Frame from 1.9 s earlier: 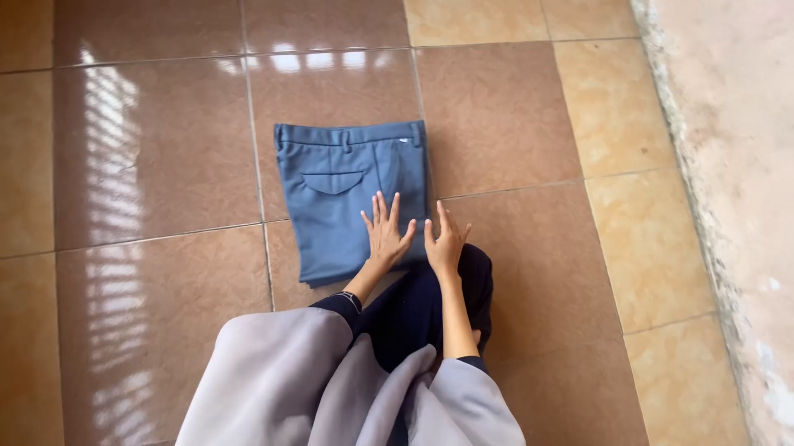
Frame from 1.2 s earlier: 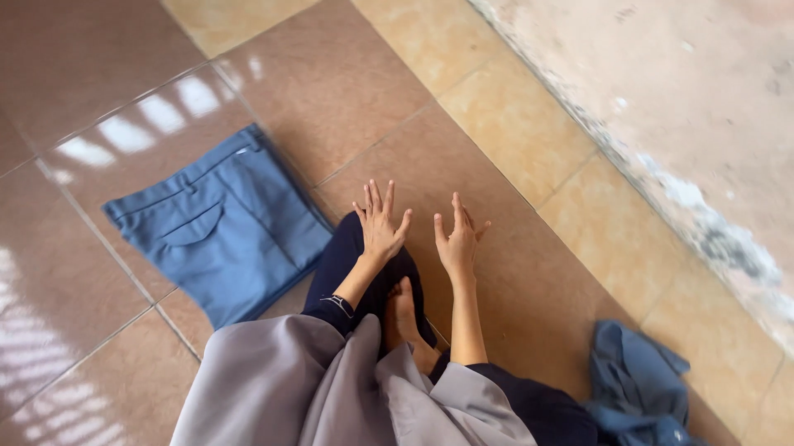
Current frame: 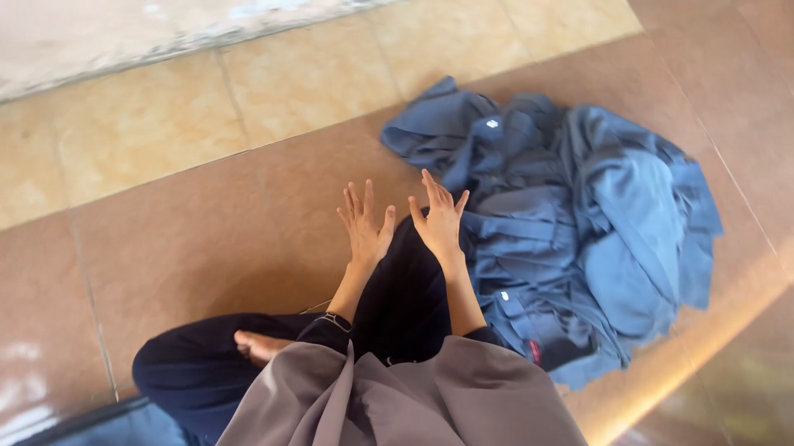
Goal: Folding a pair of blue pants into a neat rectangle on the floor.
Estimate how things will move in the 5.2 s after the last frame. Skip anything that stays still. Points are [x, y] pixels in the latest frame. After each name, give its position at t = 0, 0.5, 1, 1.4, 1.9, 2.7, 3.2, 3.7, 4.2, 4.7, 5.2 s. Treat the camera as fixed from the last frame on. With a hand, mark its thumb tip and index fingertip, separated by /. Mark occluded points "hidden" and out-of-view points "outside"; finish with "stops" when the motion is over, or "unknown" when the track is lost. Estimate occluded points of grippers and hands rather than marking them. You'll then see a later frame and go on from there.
blue pants: [633, 235] [633, 235] [633, 235] [638, 225] [615, 226] [537, 219] [545, 224] [521, 191] [381, 158] [266, 191] [262, 206]
left hand: [393, 208]/[370, 181] [504, 227]/[498, 193] [494, 238]/[497, 220] [501, 237]/[503, 221] [473, 197]/[504, 218] [465, 215]/[464, 214] [500, 279]/[485, 205] [474, 256]/[453, 185] [383, 237]/[336, 190] [271, 254]/[204, 242] [306, 268]/[259, 244]
right hand: [412, 200]/[424, 171] [517, 223]/[541, 211] [520, 224]/[531, 219] [564, 207]/[581, 200] [511, 244]/[513, 230] [539, 276]/[598, 250] [541, 251]/[555, 236] [527, 252]/[537, 235] [405, 187]/[406, 168] [294, 237]/[302, 197] [311, 251]/[340, 219]

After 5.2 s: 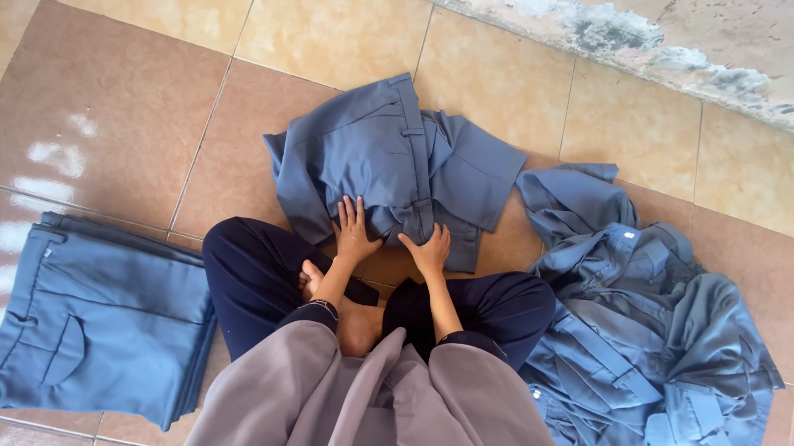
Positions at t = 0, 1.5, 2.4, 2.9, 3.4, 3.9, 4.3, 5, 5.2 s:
blue pants: [385, 167] [386, 194] [388, 201] [387, 207] [388, 207] [386, 207] [381, 207] [386, 207] [405, 206]
left hand: [381, 244]/[359, 197] [336, 188]/[374, 200] [309, 207]/[296, 194] [321, 160]/[310, 173] [296, 176]/[295, 156] [310, 185]/[304, 183] [387, 215]/[376, 215] [403, 227]/[391, 206] [371, 236]/[370, 221]
right hand: [399, 234]/[436, 222] [363, 251]/[411, 223] [461, 220]/[466, 218] [454, 212]/[447, 213] [465, 228]/[462, 215] [480, 233]/[470, 212] [426, 227]/[414, 211] [441, 190]/[443, 182] [493, 179]/[501, 170]

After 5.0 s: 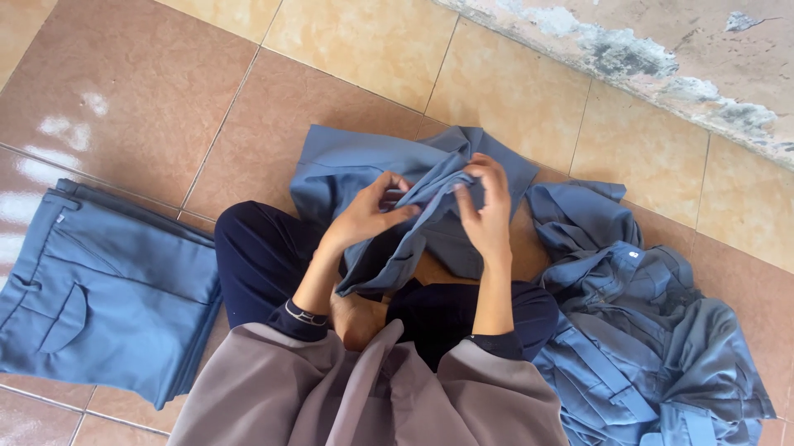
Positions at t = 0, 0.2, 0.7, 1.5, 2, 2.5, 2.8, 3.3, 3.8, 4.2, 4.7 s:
blue pants: [403, 192] [420, 195] [416, 191] [408, 191] [418, 188] [398, 182] [384, 181] [396, 184] [396, 184] [438, 171] [426, 199]
left hand: [418, 214]/[407, 194] [383, 222]/[382, 208] [287, 149]/[293, 134] [343, 146]/[308, 111] [407, 202]/[413, 166] [353, 174]/[370, 160] [311, 157]/[317, 143] [376, 219]/[396, 209] [360, 208]/[379, 199] [349, 164]/[334, 148] [319, 160]/[311, 143]
right hand: [459, 180]/[462, 171] [510, 174]/[520, 165] [515, 190]/[520, 193] [478, 188]/[482, 185] [417, 206]/[422, 187] [409, 225]/[407, 198] [425, 214]/[423, 201] [412, 201]/[427, 149] [413, 214]/[413, 196] [540, 171]/[551, 155] [452, 216]/[456, 211]

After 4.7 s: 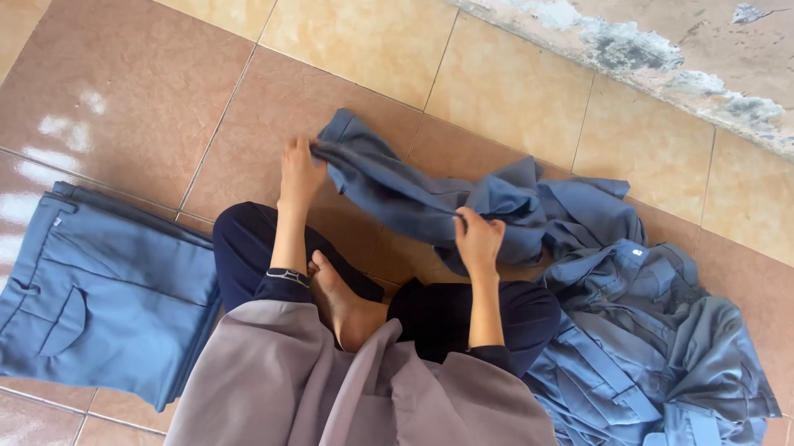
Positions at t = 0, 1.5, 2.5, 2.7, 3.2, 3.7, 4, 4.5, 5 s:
blue pants: [428, 201] [364, 157] [408, 162] [374, 166] [363, 162] [347, 160] [383, 154] [410, 171] [392, 103]
left hand: [322, 162]/[314, 145] [342, 133]/[342, 129] [314, 126]/[307, 114] [308, 129]/[307, 117] [295, 109]/[293, 99] [265, 102]/[259, 91] [268, 110]/[256, 103] [307, 97]/[295, 91] [255, 110]/[234, 106]
right hand: [454, 218]/[458, 213] [440, 222]/[453, 206] [610, 213]/[626, 202] [521, 225]/[528, 215] [455, 250]/[449, 225] [503, 216]/[508, 208] [621, 234]/[628, 227] [589, 210]/[591, 212] [537, 220]/[541, 223]

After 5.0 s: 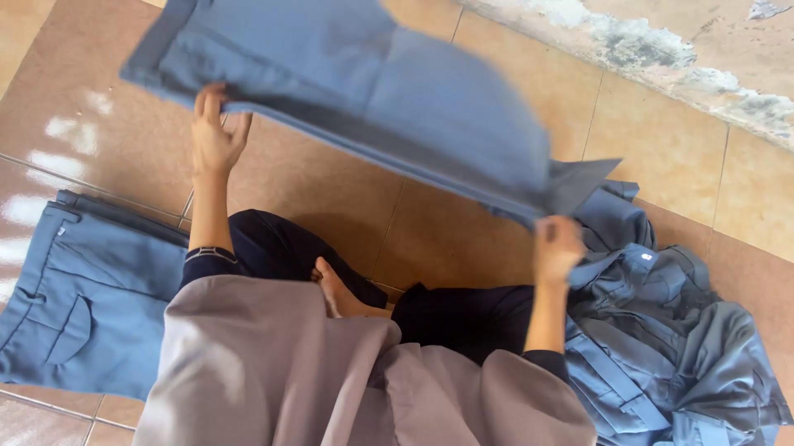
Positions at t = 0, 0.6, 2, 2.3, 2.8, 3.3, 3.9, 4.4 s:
blue pants: [391, 99] [367, 143] [334, 138] [319, 131] [313, 134] [295, 129] [321, 137] [326, 139]
left hand: [251, 109]/[229, 105] [390, 232]/[389, 191] [352, 206]/[364, 194] [324, 180]/[331, 167] [362, 223]/[364, 184] [363, 227]/[366, 189] [369, 227]/[371, 193] [368, 221]/[370, 207]
right hand: [543, 217]/[547, 220] [457, 249]/[458, 232] [484, 249]/[495, 236] [466, 238]/[474, 220] [466, 228]/[479, 230] [406, 239]/[401, 213] [513, 237]/[517, 235] [511, 238]/[523, 245]

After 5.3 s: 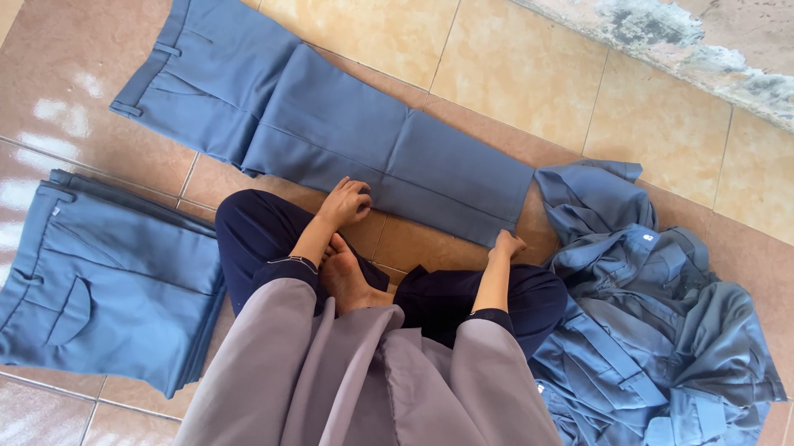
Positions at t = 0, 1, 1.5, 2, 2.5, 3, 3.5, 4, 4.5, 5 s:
blue pants: [323, 124] [345, 133] [324, 124] [318, 123] [310, 119] [296, 113] [289, 113] [306, 115] [402, 156] [440, 172]
left hand: [368, 210]/[366, 204] [367, 196]/[357, 173] [365, 188]/[355, 178] [430, 203]/[421, 199] [372, 186]/[368, 183] [325, 154]/[322, 149] [309, 159]/[288, 150] [326, 171]/[313, 154] [342, 174]/[328, 154] [359, 191]/[343, 158]
right hand: [504, 230]/[516, 238] [563, 218]/[567, 212] [431, 220]/[440, 202] [422, 213]/[425, 211] [457, 218]/[473, 212] [434, 214]/[435, 204] [422, 211]/[434, 200] [446, 198]/[453, 193] [549, 237]/[553, 236] [596, 230]/[595, 217]

